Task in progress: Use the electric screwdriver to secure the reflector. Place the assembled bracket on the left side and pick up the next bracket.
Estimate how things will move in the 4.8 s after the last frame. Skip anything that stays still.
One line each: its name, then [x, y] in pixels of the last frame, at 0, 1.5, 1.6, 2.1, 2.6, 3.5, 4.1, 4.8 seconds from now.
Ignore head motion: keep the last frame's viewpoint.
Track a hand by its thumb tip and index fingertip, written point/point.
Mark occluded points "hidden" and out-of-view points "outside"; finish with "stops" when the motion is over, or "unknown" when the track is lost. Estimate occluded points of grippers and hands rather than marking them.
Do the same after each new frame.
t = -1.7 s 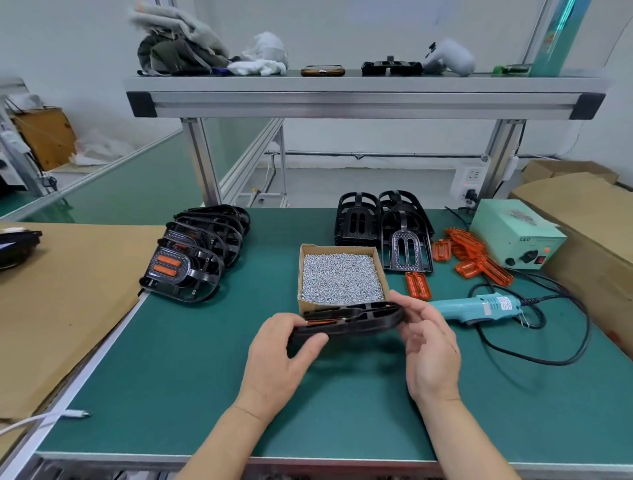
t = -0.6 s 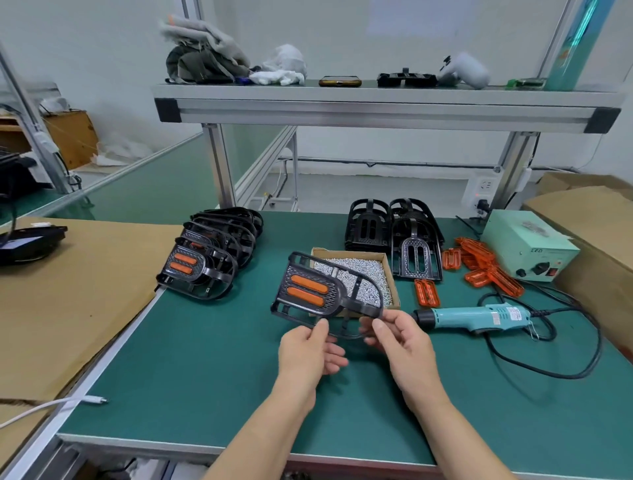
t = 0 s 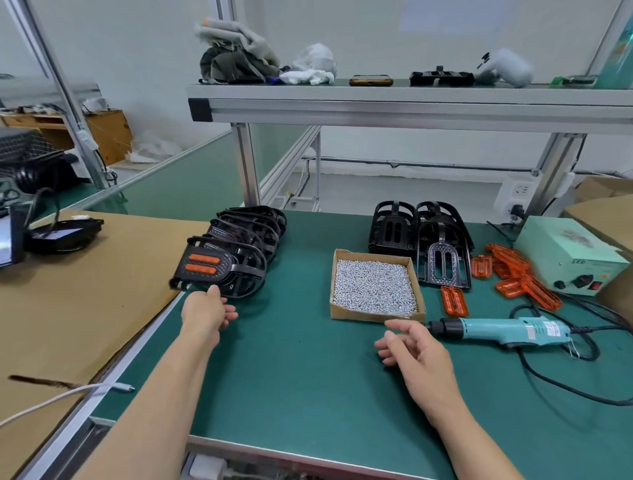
black pedal bracket with orange reflector: [218, 269] [205, 280] [206, 281] [205, 294] stops
black pedal bracket: [444, 254] [444, 254] [444, 254] [444, 254] [443, 255] [397, 295] [390, 335] [401, 366]
left hand: [211, 289]/[224, 302] [244, 300]/[221, 320] [244, 302]/[223, 322] [299, 313]/[288, 325] [300, 313]/[287, 326] [336, 303]/[345, 323] [336, 329]/[339, 328] [348, 343]/[340, 351]
right hand: [387, 335]/[384, 327] [385, 335]/[382, 328] [385, 336]/[382, 328] [440, 294]/[436, 287] [465, 272]/[473, 263] [401, 270]/[388, 268] [408, 284]/[401, 280] [465, 295]/[465, 293]

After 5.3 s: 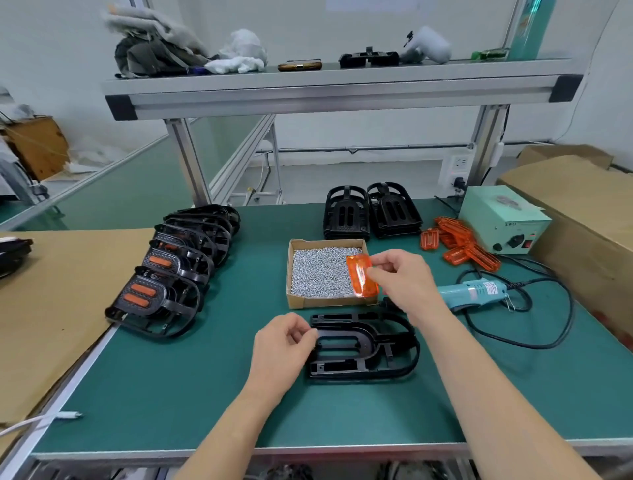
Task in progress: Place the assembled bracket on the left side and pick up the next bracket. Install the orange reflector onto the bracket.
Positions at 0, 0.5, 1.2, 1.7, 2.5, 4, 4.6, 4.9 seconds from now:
black pedal bracket: [362, 347] [358, 355] [358, 355] [356, 359] [359, 348] [369, 347] stops
orange reflector: [361, 275] [325, 314] [335, 319] [330, 340] [337, 347] hidden [346, 343] [346, 343]
teal electric screwdriver: [463, 295] [463, 295] [463, 295] [463, 295] [463, 295] [460, 272] [446, 259] [448, 253]
left hand: [313, 331]/[309, 340] [296, 313]/[302, 316] [297, 324]/[302, 332] [312, 331]/[317, 326] [320, 341]/[323, 346] [414, 317]/[396, 273] [314, 272]/[327, 278] [329, 275]/[326, 274]
right hand: [366, 270]/[366, 262] [328, 305]/[326, 300] [335, 305]/[332, 304] [326, 324]/[324, 327] [424, 282]/[428, 283] [454, 252]/[457, 265] [444, 236]/[444, 247] [445, 228]/[440, 240]

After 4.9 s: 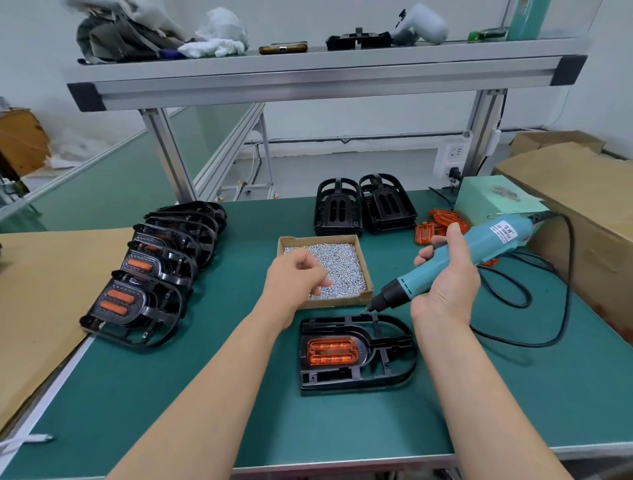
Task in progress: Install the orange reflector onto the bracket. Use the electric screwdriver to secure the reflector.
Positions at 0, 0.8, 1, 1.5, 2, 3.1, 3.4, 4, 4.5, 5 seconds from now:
teal electric screwdriver: [452, 260] [459, 258] [467, 258] [471, 263] [469, 267] [463, 273] [460, 272] [419, 277] [394, 271] [394, 272]
small silver screw: hidden [345, 304] [346, 306] [348, 308] [350, 312] [347, 318] hidden hidden hidden hidden
left hand: [321, 276]/[318, 275] [340, 307]/[340, 305] [345, 318]/[347, 306] [345, 321]/[344, 310] [351, 326]/[347, 317] [341, 323]/[345, 305] [334, 337]/[336, 307] [335, 346]/[339, 350] stops
right hand: [444, 224]/[439, 236] [448, 209]/[444, 222] [452, 206]/[449, 220] [454, 208]/[452, 224] [451, 213]/[449, 228] [445, 222]/[447, 238] [428, 224]/[428, 242] [387, 234]/[392, 261] [366, 237]/[372, 259] [362, 242]/[370, 267]

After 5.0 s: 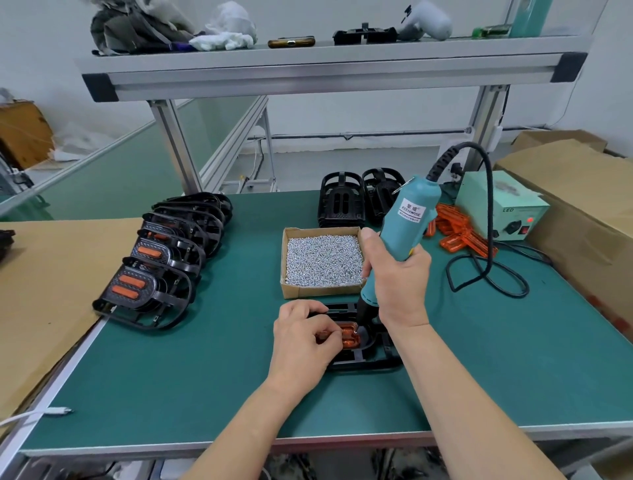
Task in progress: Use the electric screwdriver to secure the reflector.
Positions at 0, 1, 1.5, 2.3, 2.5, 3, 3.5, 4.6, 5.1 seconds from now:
teal electric screwdriver: [398, 244] [434, 270] [430, 272] [428, 268] [431, 266] [433, 261] [432, 263] [419, 259] [379, 246]
small silver screw: hidden hidden hidden hidden hidden [339, 306] [339, 310] [326, 317] hidden
left hand: [335, 331]/[339, 335] [334, 329]/[340, 334] [305, 272]/[305, 270] [318, 259]/[324, 261] [331, 284]/[334, 282] [336, 313]/[338, 310] [336, 315]/[338, 314] [339, 338]/[316, 288] [343, 364]/[313, 291]
right hand: [366, 229]/[373, 252] [426, 232]/[425, 244] [427, 237]/[420, 253] [420, 232]/[417, 244] [427, 229]/[423, 242] [429, 223]/[426, 238] [428, 225]/[423, 240] [408, 225]/[411, 239] [352, 223]/[360, 243]

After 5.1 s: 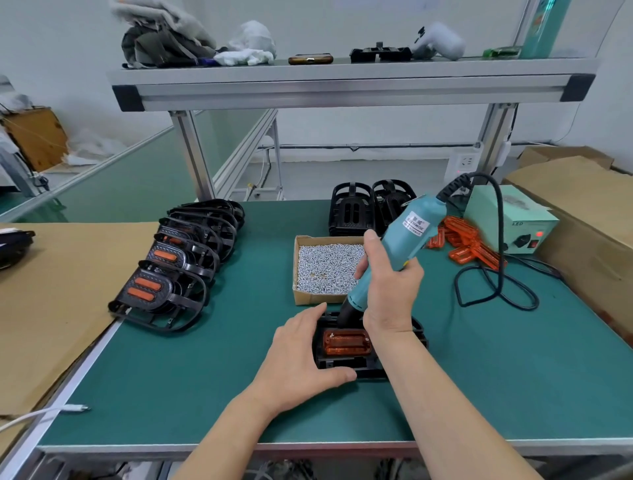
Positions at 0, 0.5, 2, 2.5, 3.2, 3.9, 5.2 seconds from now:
black pedal bracket: [364, 349] [363, 352] [362, 350] [369, 345] [371, 346] [371, 345] [351, 325]
orange reflector: [346, 342] [346, 342] [346, 342] [345, 343] [348, 343] [346, 342] [329, 319]
teal electric screwdriver: [393, 255] [382, 255] [380, 257] [476, 269] [471, 291] stops
left hand: [355, 372]/[325, 298] [355, 371]/[322, 299] [353, 369]/[320, 297] [354, 370]/[329, 308] [356, 373]/[332, 309] [354, 372]/[331, 307] [324, 326]/[317, 321]
right hand: [367, 233]/[374, 252] [352, 237]/[358, 254] [347, 238]/[351, 253] [488, 232]/[472, 248] [450, 288]/[461, 290] [452, 297]/[456, 298] [411, 330]/[381, 304]

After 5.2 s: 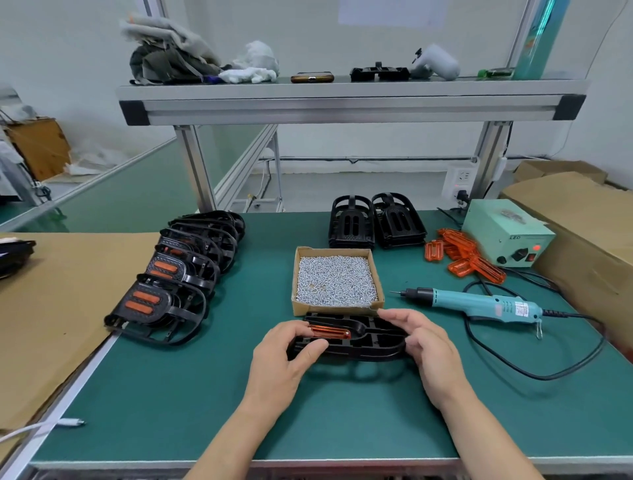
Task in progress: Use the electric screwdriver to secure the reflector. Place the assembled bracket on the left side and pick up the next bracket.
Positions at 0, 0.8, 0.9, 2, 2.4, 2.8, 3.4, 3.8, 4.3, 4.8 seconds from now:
black pedal bracket: [350, 337] [338, 321] [339, 323] [330, 325] [265, 319] [177, 305] [157, 323] [155, 326] [159, 303] [155, 312]
orange reflector: [328, 332] [314, 324] [316, 327] [306, 317] [244, 313] [164, 299] [134, 324] [133, 324] [138, 303] [136, 309]
left hand: [323, 339]/[316, 333] [306, 337]/[278, 302] [308, 338]/[281, 301] [312, 360]/[317, 362] [252, 359]/[256, 354] [179, 342]/[183, 335] [146, 369]/[150, 351] [206, 345]/[153, 354] [206, 323]/[171, 335] [198, 318]/[161, 339]
right hand: [410, 343]/[380, 316] [381, 323]/[374, 319] [384, 321]/[375, 326] [389, 315]/[378, 340] [387, 328]/[377, 340] [384, 330]/[375, 340] stops

